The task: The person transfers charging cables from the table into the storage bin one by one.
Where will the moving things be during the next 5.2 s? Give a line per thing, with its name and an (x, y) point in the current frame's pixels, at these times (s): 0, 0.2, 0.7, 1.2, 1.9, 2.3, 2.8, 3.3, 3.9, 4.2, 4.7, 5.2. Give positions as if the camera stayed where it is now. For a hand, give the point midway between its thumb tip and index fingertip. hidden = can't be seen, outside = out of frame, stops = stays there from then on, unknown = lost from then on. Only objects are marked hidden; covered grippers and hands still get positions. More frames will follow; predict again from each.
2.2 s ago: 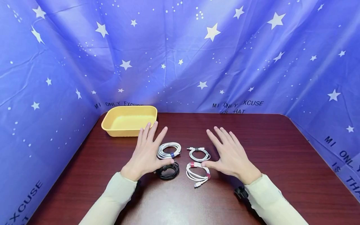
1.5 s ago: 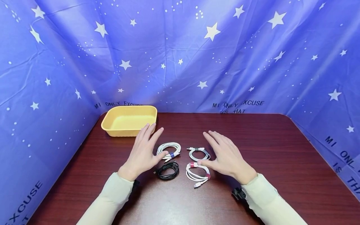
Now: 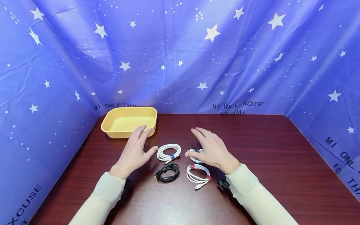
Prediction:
left hand: (158, 139) (156, 139) (150, 137) (144, 137) (137, 135) (132, 134) (125, 131) (119, 127) (114, 125) (111, 126) stops
right hand: (193, 142) (191, 141) (186, 139) (182, 136) (177, 134) (173, 132) (168, 130) (165, 127) (161, 125) (160, 125) (159, 125) (158, 122)

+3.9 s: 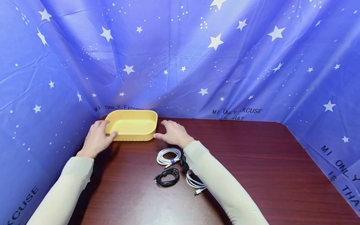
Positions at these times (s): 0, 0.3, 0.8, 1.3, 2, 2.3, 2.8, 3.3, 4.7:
right hand: (162, 129) (161, 128) (161, 128) (159, 126) stops

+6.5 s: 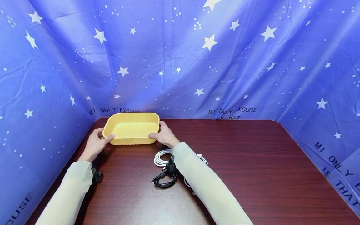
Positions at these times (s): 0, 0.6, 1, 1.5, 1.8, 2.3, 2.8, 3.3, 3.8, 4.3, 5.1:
yellow plastic storage bin: (131, 129) (132, 129) (132, 129) (133, 129) (134, 129) (135, 129) (135, 129) (136, 129) (137, 129) stops
left hand: (113, 132) (113, 132) (113, 132) (115, 132) (116, 132) (117, 133) (117, 132) (118, 132) (119, 133) stops
right hand: (157, 129) (157, 129) (158, 129) (159, 130) (159, 130) (161, 130) (161, 130) (161, 130) (162, 130) stops

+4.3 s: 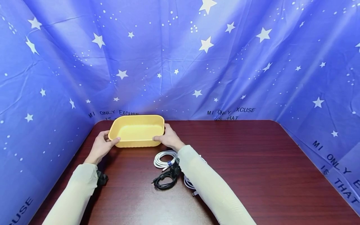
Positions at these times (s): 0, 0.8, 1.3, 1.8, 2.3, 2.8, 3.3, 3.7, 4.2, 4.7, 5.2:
yellow plastic storage bin: (137, 131) (138, 131) (139, 131) (141, 132) (141, 132) (142, 132) (142, 131) (143, 132) (145, 132) stops
left hand: (119, 135) (120, 135) (122, 136) (123, 135) (124, 136) (124, 136) (125, 135) (126, 136) (127, 136) stops
right hand: (162, 132) (164, 132) (165, 132) (166, 132) (167, 132) (167, 133) (168, 133) (169, 133) (170, 133) stops

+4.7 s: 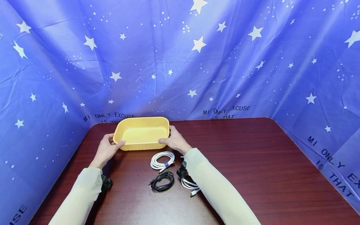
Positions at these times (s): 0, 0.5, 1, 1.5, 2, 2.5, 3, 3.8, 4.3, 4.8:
yellow plastic storage bin: (141, 134) (143, 134) (144, 134) (145, 134) (146, 134) (147, 134) (148, 134) (150, 134) stops
left hand: (124, 138) (125, 138) (127, 138) (128, 138) (128, 138) (129, 139) (131, 139) (133, 139) stops
right hand: (167, 134) (168, 134) (171, 135) (171, 134) (172, 135) (173, 135) (174, 135) (176, 134) stops

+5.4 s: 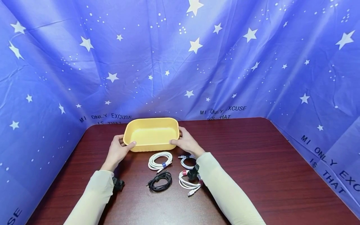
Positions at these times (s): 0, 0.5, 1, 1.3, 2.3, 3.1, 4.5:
yellow plastic storage bin: (151, 134) (153, 135) (154, 134) (155, 135) (157, 135) (158, 135) (161, 135)
left hand: (134, 140) (135, 140) (137, 140) (137, 140) (139, 140) (141, 140) (144, 140)
right hand: (177, 135) (179, 135) (180, 135) (181, 135) (183, 135) (184, 135) (188, 135)

